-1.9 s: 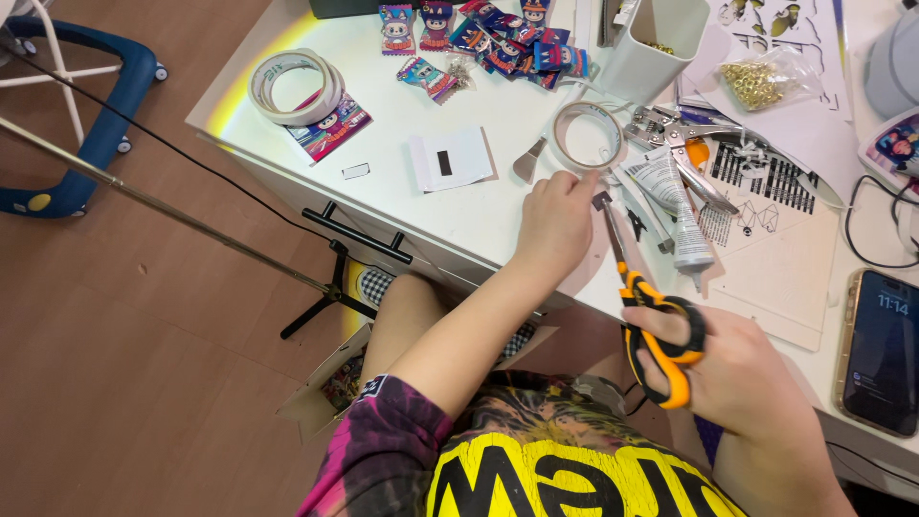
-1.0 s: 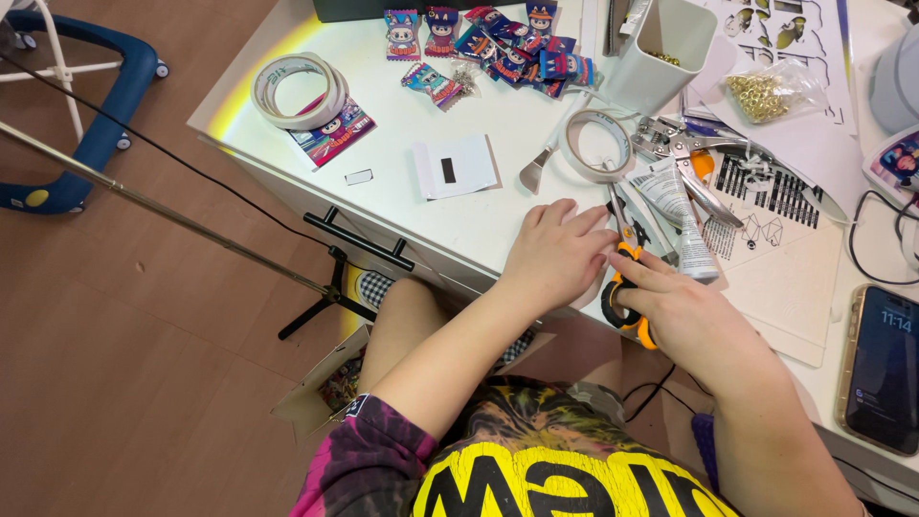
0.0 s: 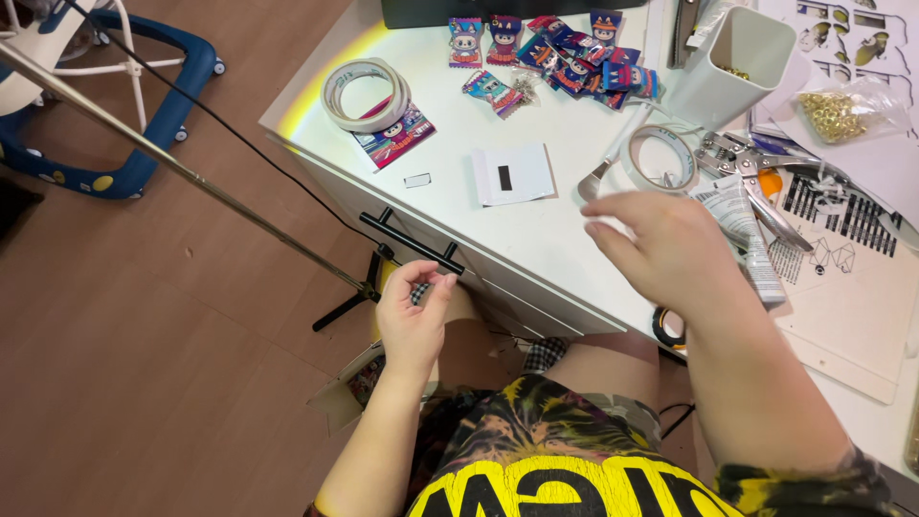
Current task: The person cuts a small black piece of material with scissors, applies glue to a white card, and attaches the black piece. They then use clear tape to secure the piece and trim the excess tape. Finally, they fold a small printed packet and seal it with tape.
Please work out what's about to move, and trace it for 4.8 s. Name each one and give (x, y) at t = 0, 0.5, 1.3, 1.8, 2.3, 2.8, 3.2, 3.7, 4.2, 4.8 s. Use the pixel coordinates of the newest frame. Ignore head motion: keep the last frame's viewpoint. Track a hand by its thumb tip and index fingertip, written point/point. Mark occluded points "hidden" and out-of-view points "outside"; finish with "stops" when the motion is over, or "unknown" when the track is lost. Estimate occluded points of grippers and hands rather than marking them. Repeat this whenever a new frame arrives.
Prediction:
small printed paper packet with white inside: (513, 174) (513, 174) (528, 169) (520, 186) (529, 199) (530, 199) (532, 206) (532, 210) (535, 199) (544, 207)
left hand: (453, 276)/(438, 264) (453, 271)/(437, 290) (485, 269)/(493, 281) (533, 222)/(505, 183) (520, 215)/(507, 191) (512, 213)/(500, 192) (511, 207)/(507, 195) (503, 210)/(510, 209) (496, 199)/(506, 197) (507, 207)/(509, 205)
right hand: (595, 227)/(588, 208) (569, 178)/(582, 181) (542, 189)/(544, 183) (528, 224)/(524, 221) (540, 217)/(541, 214) (543, 216)/(538, 208) (539, 220)/(534, 212) (537, 221)/(533, 212) (530, 226)/(605, 126) (541, 227)/(599, 133)

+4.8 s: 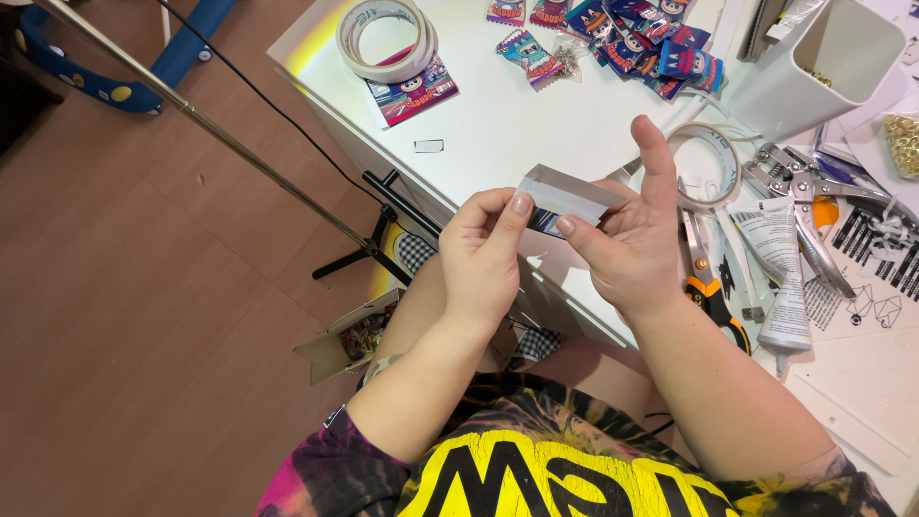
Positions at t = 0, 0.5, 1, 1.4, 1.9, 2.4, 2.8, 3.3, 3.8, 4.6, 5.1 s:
small printed paper packet with white inside: (564, 203) (571, 195) (566, 194) (543, 187) (529, 178) (531, 187) (529, 189) (520, 199) (531, 231) (522, 209) (525, 221)
left hand: (523, 195)/(525, 194) (525, 206)/(529, 200) (530, 203)/(532, 206) (550, 207)/(549, 203) (549, 220)/(502, 159) (533, 242)/(487, 151) (526, 243)/(486, 153) (520, 255)/(486, 170) (497, 263)/(498, 209) (493, 233)/(462, 196) (498, 236)/(493, 196)
right hand: (557, 224)/(646, 126) (571, 214)/(660, 121) (570, 213)/(657, 121) (558, 213)/(640, 129) (556, 207)/(553, 204) (550, 217)/(552, 221) (545, 225)/(547, 223) (541, 221)/(545, 227) (674, 160)/(664, 176) (550, 234)/(556, 215) (580, 233)/(570, 223)

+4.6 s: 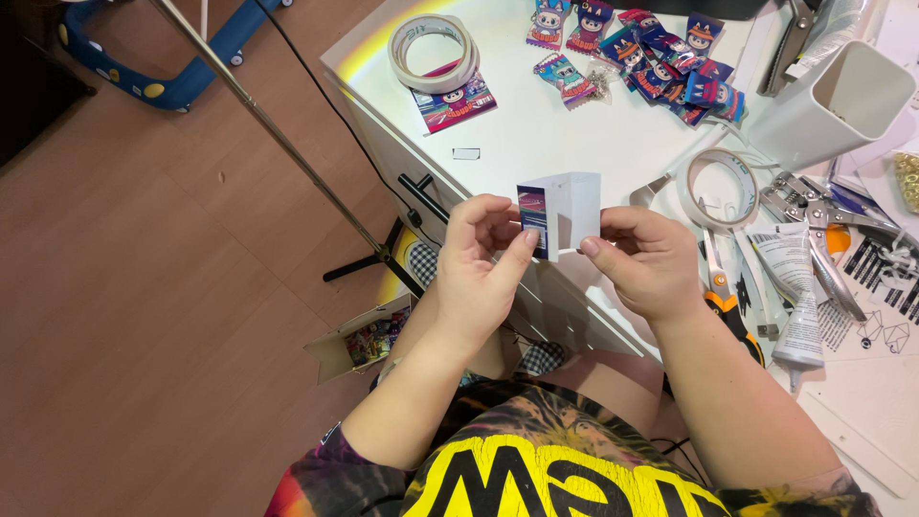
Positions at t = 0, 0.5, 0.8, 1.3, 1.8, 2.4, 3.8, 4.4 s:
small printed paper packet with white inside: (559, 214) (563, 224) (573, 229) (588, 231) (573, 236) (575, 235) (573, 242) (570, 241)
left hand: (532, 234)/(506, 197) (540, 236)/(539, 197) (558, 243)/(564, 202) (588, 255)/(564, 200) (579, 230)/(564, 203) (558, 238)/(531, 181) (563, 244)/(552, 197) (551, 247)/(547, 199)
right hand: (582, 240)/(589, 223) (613, 240)/(604, 230) (591, 251)/(602, 222) (597, 236)/(611, 209) (578, 261)/(596, 218) (601, 240)/(587, 224) (606, 238)/(588, 223) (591, 243)/(596, 219)

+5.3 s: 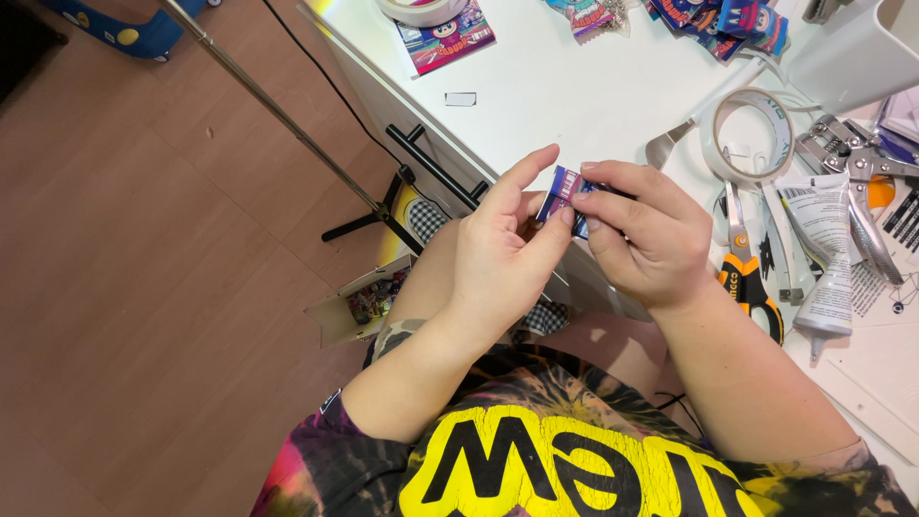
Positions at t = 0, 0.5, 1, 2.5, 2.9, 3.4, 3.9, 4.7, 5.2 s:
small printed paper packet with white inside: (573, 203) (576, 200) (574, 198) (574, 202) (579, 203) (587, 206) (578, 205) (570, 211) (568, 236)
left hand: (562, 210)/(549, 146) (540, 189)/(523, 137) (544, 190)/(525, 144) (575, 207)/(561, 177) (577, 202)/(569, 173) (583, 204)/(574, 176) (574, 204)/(566, 175) (574, 217)/(542, 143) (539, 194)/(541, 143)
right hand: (591, 204)/(575, 200) (596, 211)/(605, 178) (612, 198)/(617, 171) (601, 199)/(612, 160) (615, 195)/(612, 165) (660, 192)/(623, 169) (610, 186)/(615, 154) (576, 235)/(583, 187) (578, 222)/(584, 199)

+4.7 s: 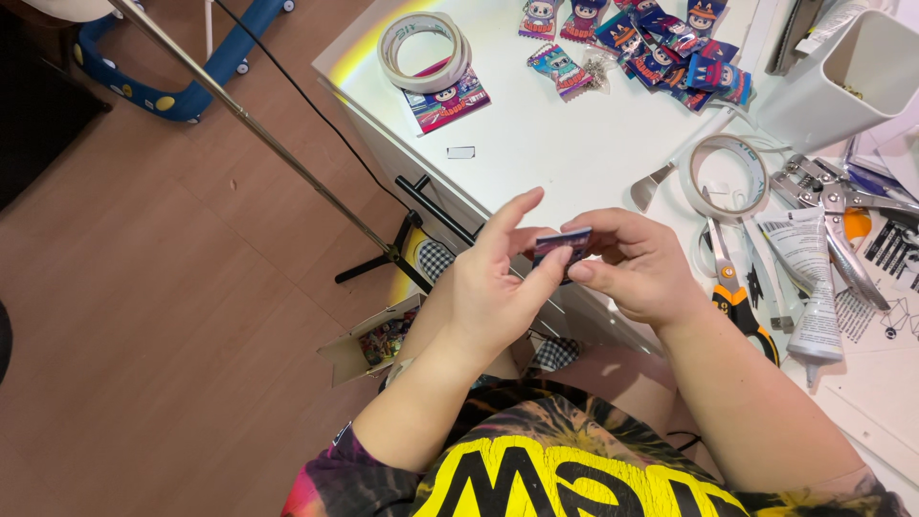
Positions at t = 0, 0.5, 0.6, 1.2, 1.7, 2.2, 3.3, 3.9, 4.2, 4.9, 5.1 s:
small printed paper packet with white inside: (561, 250) (562, 272) (563, 271) (560, 273) (558, 275) (555, 277) (552, 261) (560, 258) (557, 266) stops
left hand: (564, 256)/(531, 193) (533, 236)/(531, 192) (511, 222)/(506, 183) (561, 252)/(554, 248) (496, 232)/(487, 227) (540, 250)/(532, 230) (541, 255)/(535, 254) (550, 244)/(543, 245) (518, 235)/(515, 238) (447, 219)/(420, 219) (541, 269)/(530, 249)
right hand: (570, 272)/(574, 228) (572, 260)/(577, 239) (569, 257)/(576, 236) (567, 263)/(569, 242) (566, 262)/(568, 241) (560, 267)/(562, 244) (559, 265)/(560, 245) (564, 260)/(561, 243) stops

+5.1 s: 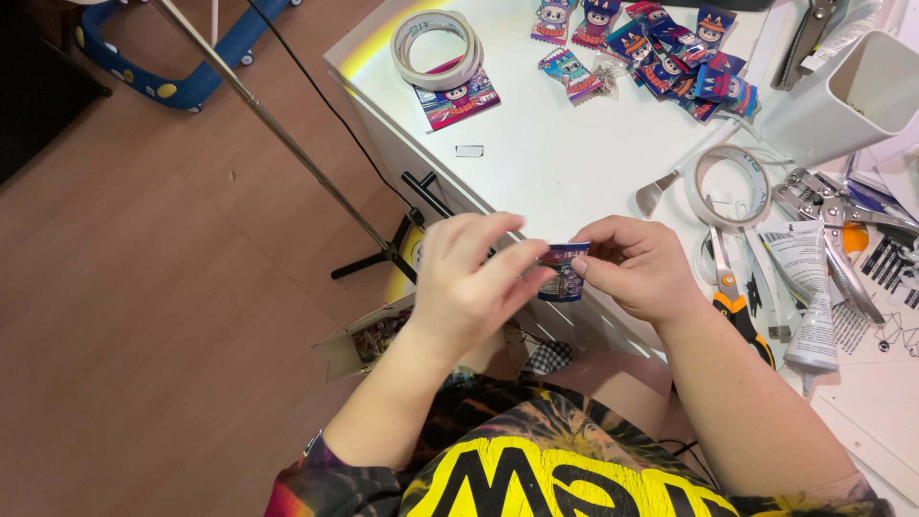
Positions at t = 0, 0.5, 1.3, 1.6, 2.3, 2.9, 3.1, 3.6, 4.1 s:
small printed paper packet with white inside: (561, 271) (560, 278) (563, 264) (570, 264) (582, 266) (583, 266) (579, 263) stops
left hand: (551, 267)/(540, 246) (552, 236)/(545, 240) (556, 271)/(524, 204) (566, 271)/(541, 208) (570, 265)/(533, 202) (573, 266)/(535, 203) (567, 259)/(521, 196) (582, 265)/(540, 205) (564, 263)/(512, 191)
right hand: (574, 265)/(573, 247) (572, 268)/(568, 255) (565, 266)/(566, 254) (569, 263)/(574, 256) (579, 266)/(582, 262) (580, 264)/(585, 262) (584, 257)/(589, 250) (588, 262)/(593, 258) (584, 264)/(590, 249)

